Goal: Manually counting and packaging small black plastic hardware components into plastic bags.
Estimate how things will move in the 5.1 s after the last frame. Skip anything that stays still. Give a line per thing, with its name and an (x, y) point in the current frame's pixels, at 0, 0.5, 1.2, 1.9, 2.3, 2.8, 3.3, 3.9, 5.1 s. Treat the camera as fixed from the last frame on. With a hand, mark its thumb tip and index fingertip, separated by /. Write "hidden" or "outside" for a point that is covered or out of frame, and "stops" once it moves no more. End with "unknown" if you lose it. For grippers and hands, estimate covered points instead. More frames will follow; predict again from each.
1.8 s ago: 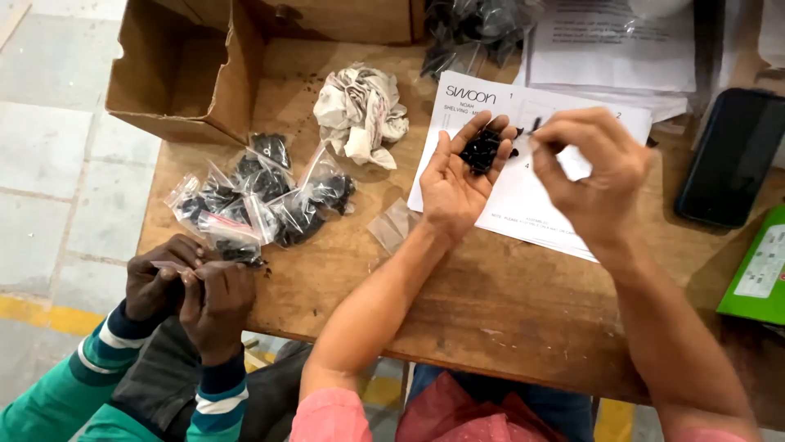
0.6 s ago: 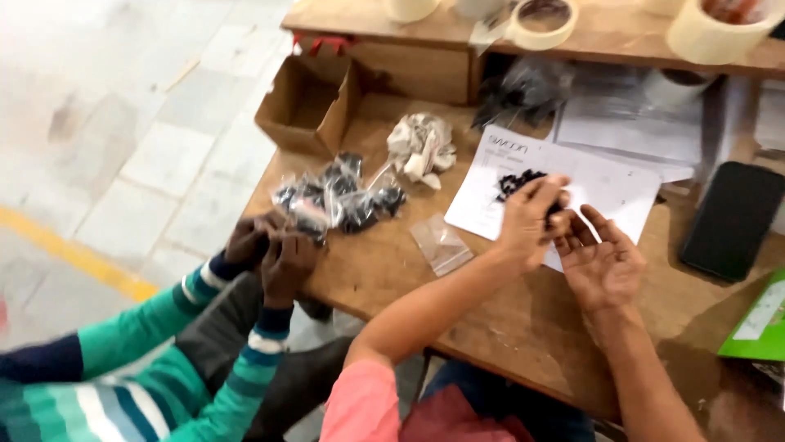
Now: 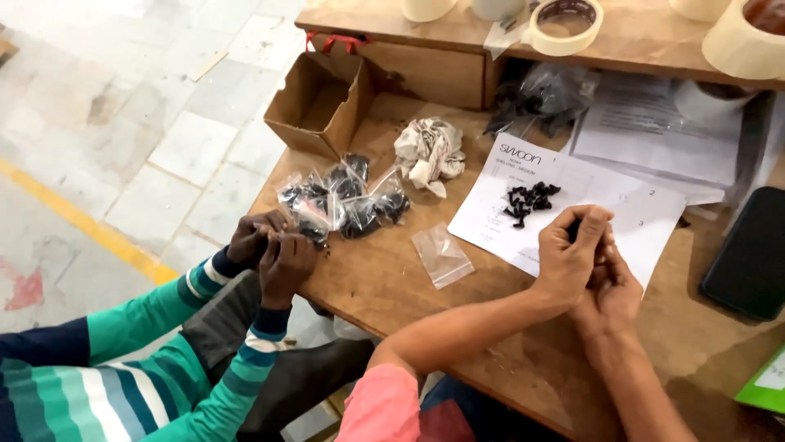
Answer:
handful of small black screws: (574, 230) (567, 233) (540, 244) (542, 251) (545, 254) (544, 255) (547, 266) (567, 270) (551, 269)
small bunch of black screws: (597, 277) (595, 269) (636, 248) (660, 258) (653, 265) (661, 262) (637, 263) (617, 250) (615, 253)
left hand: (601, 215)/(611, 220) (561, 191)/(575, 207) (538, 212)/(548, 234) (542, 219)/(550, 241) (546, 220)/(554, 243) (544, 220)/(551, 244) (549, 226)/(555, 256) (593, 261)/(606, 249) (572, 260)/(592, 245)
right hand: (614, 247)/(603, 243) (621, 248)/(586, 230) (687, 228)/(626, 205) (703, 245)/(661, 223) (681, 248)/(649, 234) (705, 242)/(662, 224) (712, 250)/(634, 229) (709, 241)/(602, 220) (702, 243)/(604, 221)

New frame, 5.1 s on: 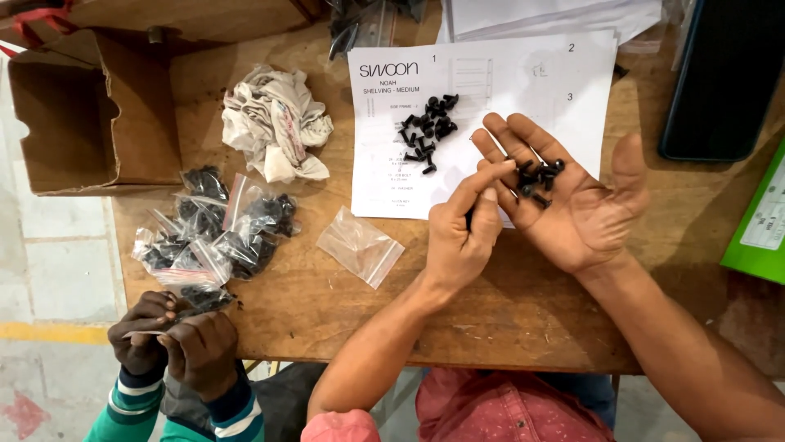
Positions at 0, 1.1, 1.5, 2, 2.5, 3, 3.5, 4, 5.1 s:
handful of small black screws: (470, 219) (469, 223) (482, 233) (481, 232) (479, 232) (477, 229) (476, 230) (479, 241) hidden
left hand: (490, 194)/(508, 165) (485, 194)/(507, 177) (504, 209)/(530, 190) (499, 204)/(524, 180) (496, 203)/(519, 180) (493, 200)/(516, 176) (493, 200)/(517, 178) (498, 211)/(524, 188) (526, 244)/(568, 218)

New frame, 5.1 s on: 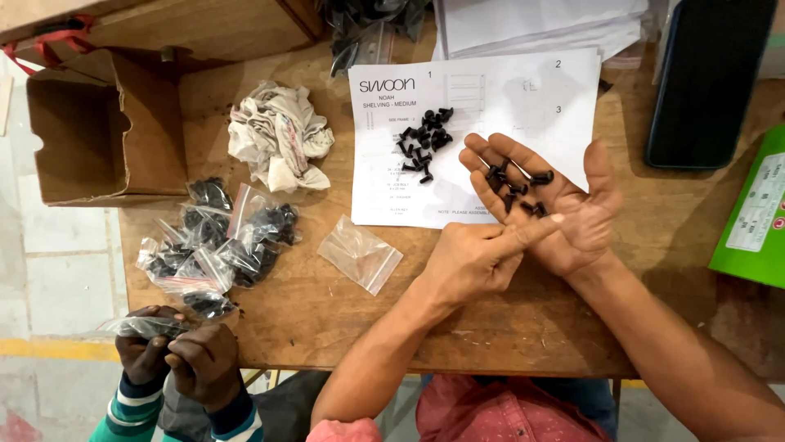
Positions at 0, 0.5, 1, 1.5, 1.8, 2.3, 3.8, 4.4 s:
left hand: (518, 245)/(555, 218) (506, 223)/(517, 177) (503, 228)/(525, 207) (488, 215)/(506, 199) (489, 219)/(519, 184) (504, 226)/(532, 201) (515, 237)/(539, 190) (513, 236)/(536, 179)

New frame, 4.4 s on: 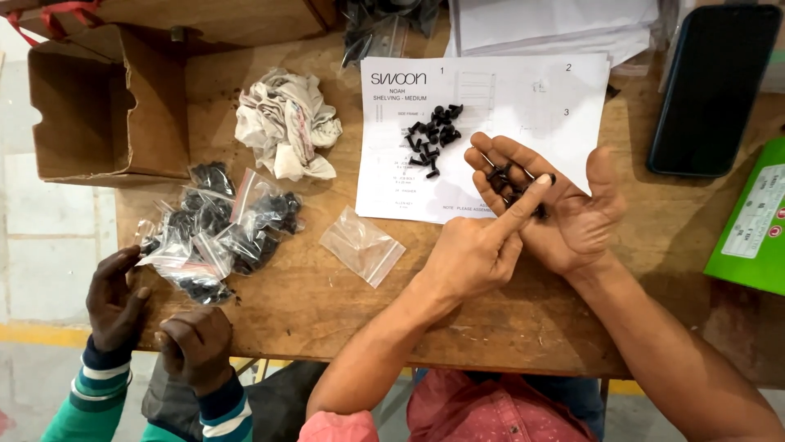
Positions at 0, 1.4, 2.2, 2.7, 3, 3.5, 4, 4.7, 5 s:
small bunch of black screws: (515, 188) (533, 187) (531, 184) (529, 183) (527, 182) (517, 193) (509, 194) (518, 186) (518, 185)
left hand: (516, 235)/(544, 179) (501, 209)/(519, 164) (420, 168)/(443, 185) (418, 164)/(444, 170) (432, 164)/(458, 162) (465, 180)/(494, 172) (471, 172)/(490, 153) (442, 162)/(448, 181) (422, 166)/(442, 163)
right hand: (615, 149)/(495, 143) (634, 140)/(504, 138) (639, 143)/(510, 135) (634, 143)/(510, 135) (633, 143)/(509, 135) (601, 146)/(488, 150) (584, 146)/(482, 156) (602, 138)/(493, 148) (605, 139)/(494, 147)

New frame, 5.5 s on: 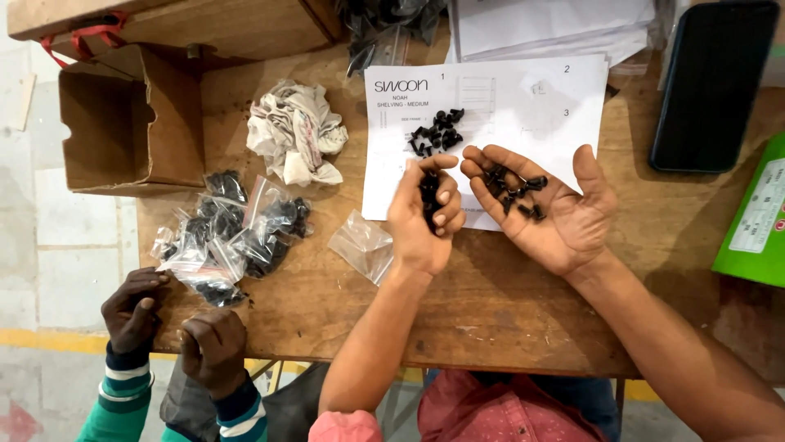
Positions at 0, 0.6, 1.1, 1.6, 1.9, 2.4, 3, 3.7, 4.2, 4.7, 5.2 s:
handful of small black screws: (429, 196) (435, 203) (426, 197) (426, 198) (427, 198) (430, 204) (431, 203) (451, 203) (445, 217) (453, 210) (449, 219)
left hand: (412, 165)/(448, 165) (409, 166)/(446, 175) (394, 159)/(433, 178) (414, 172)/(428, 169) (417, 162)/(437, 158) (416, 162)/(446, 165) (416, 162)/(451, 159) (485, 187)/(491, 161) (447, 178)/(472, 183) (469, 184)/(491, 161) (454, 184)/(478, 178)
right hand: (594, 142)/(489, 155) (592, 141)/(488, 154) (594, 144)/(490, 153) (594, 142)/(488, 153) (594, 142)/(487, 153) (591, 143)/(487, 155) (592, 142)/(487, 155) (580, 148)/(486, 161) stops

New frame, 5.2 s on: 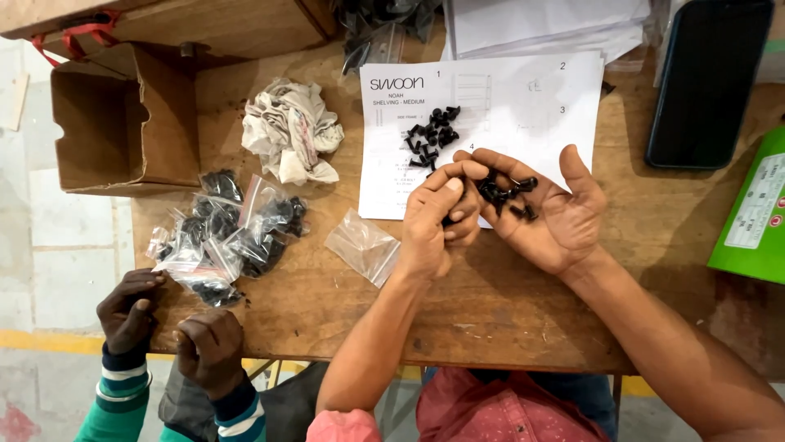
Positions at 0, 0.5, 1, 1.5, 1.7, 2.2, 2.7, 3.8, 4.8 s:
handful of small black screws: (448, 216) (456, 207) (454, 207) (439, 209) (445, 201) (444, 209) (457, 220) (455, 206) (431, 202)
left hand: (452, 181)/(477, 175) (471, 183)/(495, 160) (471, 199)/(490, 160) (433, 179)/(454, 167) (422, 175)/(461, 166) (436, 178)/(465, 182) (461, 179)/(495, 167) (485, 197)/(497, 188) (419, 187)/(434, 146)

